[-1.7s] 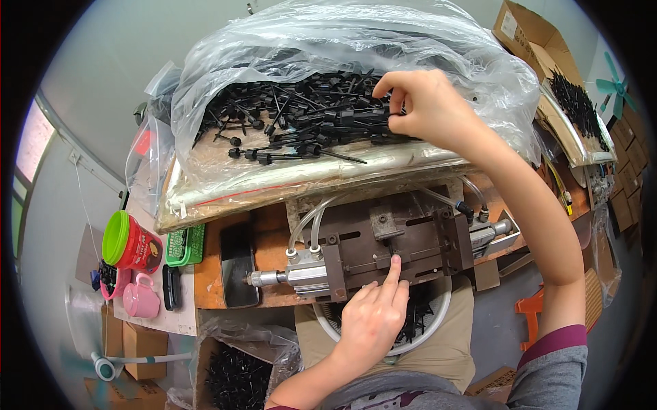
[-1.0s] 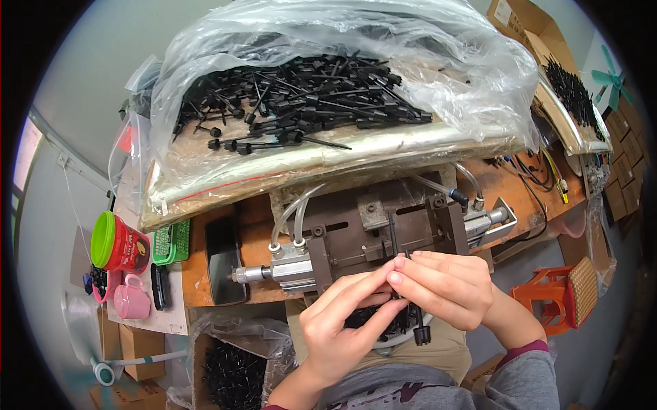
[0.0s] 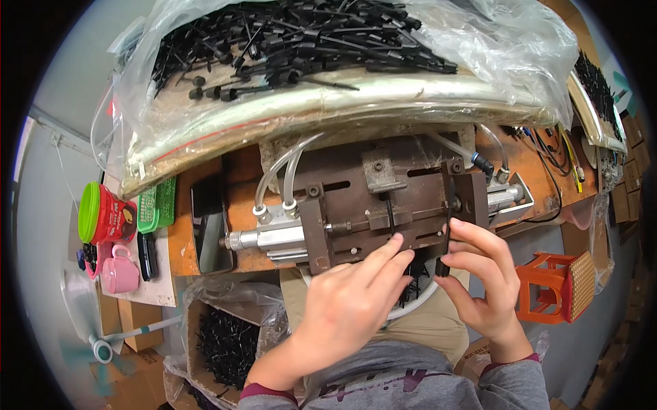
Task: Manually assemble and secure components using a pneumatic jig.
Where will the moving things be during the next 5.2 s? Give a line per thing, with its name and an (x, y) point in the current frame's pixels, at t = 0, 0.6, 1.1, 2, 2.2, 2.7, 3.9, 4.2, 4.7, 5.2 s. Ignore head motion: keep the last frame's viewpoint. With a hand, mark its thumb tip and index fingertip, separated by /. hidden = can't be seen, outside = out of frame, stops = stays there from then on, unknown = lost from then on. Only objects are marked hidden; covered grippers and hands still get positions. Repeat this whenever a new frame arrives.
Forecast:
black plastic pin: (446, 244) (392, 205) (388, 245) hidden hidden hidden hidden hidden hidden hidden
black plastic pin: hidden hidden hidden (429, 168) (410, 217) (394, 204) hidden hidden hidden hidden
black plastic pin: hidden hidden hidden hidden hidden hidden (391, 209) (395, 229) hidden hidden
black plastic pin: hidden hidden hidden hidden hidden hidden (426, 317) (450, 290) (388, 213) (393, 207)
left hand: (399, 280)/(400, 258) (276, 82)/(270, 61) (312, 49)/(315, 27) (325, 44)/(319, 36) (334, 46)/(327, 33) (289, 48)/(277, 43) (394, 269)/(397, 254) (432, 321)/(440, 279) (392, 283)/(397, 262) (396, 274)/(398, 254)
right hand: (436, 275)/(446, 254) (407, 271)/(406, 258) (428, 106)/(428, 86) (438, 222)/(439, 197) (416, 272)/(417, 256) (404, 269)/(403, 258) (432, 308)/(431, 303) (452, 288)/(460, 274) (405, 79)/(403, 57) (414, 192)/(420, 149)

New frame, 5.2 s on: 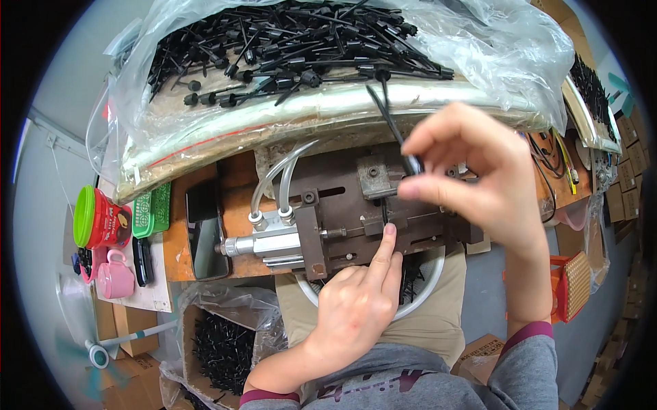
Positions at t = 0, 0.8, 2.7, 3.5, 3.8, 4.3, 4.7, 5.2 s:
black plastic pin: (395, 131) (382, 211) hidden hidden hidden hidden hidden hidden
black plastic pin: hidden hidden (384, 218) (396, 248) hidden hidden hidden hidden
black plastic pin: hidden hidden hidden (401, 174) (382, 222) (382, 209) (385, 208) hidden
bunch of black plastic pins: hidden hidden hidden hidden hidden (395, 56) (430, 18) (422, 220)
left hand: (389, 279)/(391, 259) (380, 66)/(383, 57) (328, 70)/(336, 63) (349, 268)/(372, 200) (386, 290)/(389, 271) (392, 272)/(391, 258) (390, 273)/(388, 259) (403, 306)/(390, 241)
right hand: (406, 198)/(412, 154) (398, 273)/(401, 267) (391, 278)/(396, 268) (400, 58)/(409, 28) (401, 61)/(401, 40) (413, 60)/(399, 36) (417, 36)/(407, 16) (424, 208)/(430, 177)

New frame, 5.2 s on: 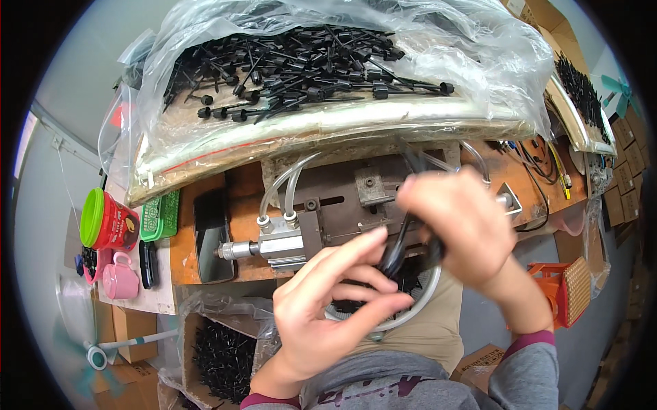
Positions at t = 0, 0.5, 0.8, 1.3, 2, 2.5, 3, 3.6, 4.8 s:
bunch of black plastic pins: (413, 220) (456, 249) (454, 246) (425, 255) (452, 257) (453, 252) (445, 251) hidden hidden
black plastic pin: hidden (380, 227) (382, 220) (386, 240) hidden hidden hidden hidden hidden
black plastic pin: hidden hidden hidden hidden hidden (386, 247) (382, 220) (387, 242) hidden
black plastic pin: hidden hidden hidden hidden hidden hidden hidden (446, 214) (382, 218)
left hand: (399, 301)/(385, 240) (382, 286)/(390, 266) (384, 275)/(389, 260) (414, 306)/(409, 278) (389, 280)/(392, 259) (395, 298)/(397, 277) (389, 278)/(387, 261) (403, 309)/(409, 282) (280, 84)/(289, 61)
right hand: (415, 210)/(418, 182) (441, 246)/(443, 234) (443, 254)/(446, 242) (418, 285)/(416, 267) (433, 268)/(442, 260) (438, 269)/(437, 251) (434, 264)/(440, 257) (423, 269)/(429, 243) (398, 276)/(395, 268)

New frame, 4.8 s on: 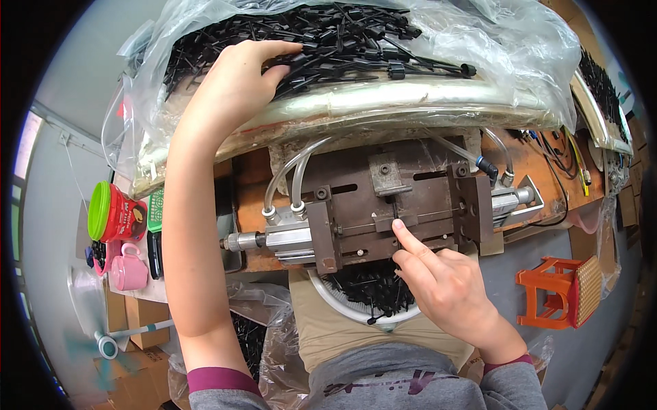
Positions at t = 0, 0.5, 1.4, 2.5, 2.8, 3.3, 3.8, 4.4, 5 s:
bunch of black plastic pins: hidden hidden (354, 28) (474, 177) (483, 190) (485, 209) (507, 213) (449, 255) (499, 244)
black plastic pin: hidden hidden hidden (418, 267) (396, 217) (398, 229) hidden hidden hidden
black plastic pin: hidden hidden hidden hidden hidden hidden (408, 251) (396, 228) hidden
left hand: (282, 67)/(292, 42) (241, 48)/(235, 46) (408, 280)/(404, 263) (412, 316)/(412, 289) (396, 284)/(399, 266) (405, 287)/(409, 271) (408, 305)/(413, 286) (422, 301)/(419, 266) (399, 281)/(404, 261)
right hand: (410, 271)/(408, 263) (396, 228)/(399, 201) (337, 33)/(348, 22) (468, 165)/(453, 168) (480, 179)/(466, 175) (468, 216)/(461, 214) (474, 216)/(478, 202) (443, 250)/(442, 234) (469, 232)/(478, 216)

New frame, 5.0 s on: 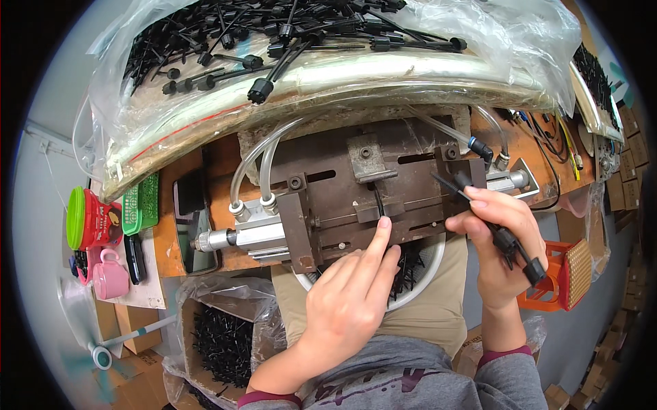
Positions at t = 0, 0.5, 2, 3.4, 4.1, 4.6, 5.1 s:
bunch of black plastic pins: (498, 234) (468, 228) (470, 235) (438, 294) hidden hidden hidden
black plastic pin: (379, 203) (382, 217) hidden hidden hidden hidden hidden
black plastic pin: hidden hidden hidden hidden (515, 257) (449, 235) (386, 216)
left hand: (386, 274)/(391, 253) (407, 303)/(425, 285) (412, 311)/(432, 290) (432, 347)/(434, 313) (387, 272)/(389, 253) (389, 268)/(386, 246) (276, 106)/(279, 68)
right hand: (463, 221)/(474, 203) (440, 243)/(440, 243) (441, 249)/(446, 249) (424, 245)/(425, 228) (458, 326)/(521, 180) (430, 280)/(449, 254) (402, 271)/(398, 258)

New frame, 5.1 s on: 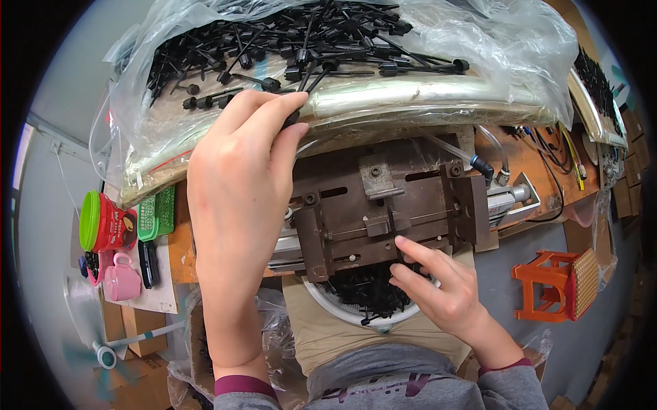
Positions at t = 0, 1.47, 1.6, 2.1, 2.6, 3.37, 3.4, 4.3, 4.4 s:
black plastic pin: (300, 97) (387, 214) (384, 213) hidden hidden hidden hidden hidden hidden
bunch of black plastic pins: hidden (409, 48) (422, 34) (505, 54) (512, 191) (467, 266) (466, 269) (469, 278) (468, 277)
black plastic pin: hidden hidden hidden hidden (386, 260) (387, 219) (390, 226) hidden hidden
left hand: (294, 128)/(297, 94) (394, 276)/(393, 261) (393, 276)/(392, 260) (411, 303)/(402, 271) (392, 305)/(386, 279) (404, 288)/(402, 260) (409, 293)/(404, 262) (393, 282)/(394, 262) (400, 286)/(398, 266)
right hand: (408, 282)/(405, 269) (425, 54)/(412, 33) (427, 51)/(433, 44) (488, 43)/(463, 53) (504, 187)/(487, 185) (449, 266)/(448, 241) (447, 268)/(447, 245) (453, 261)/(458, 242) (454, 260)/(457, 241)

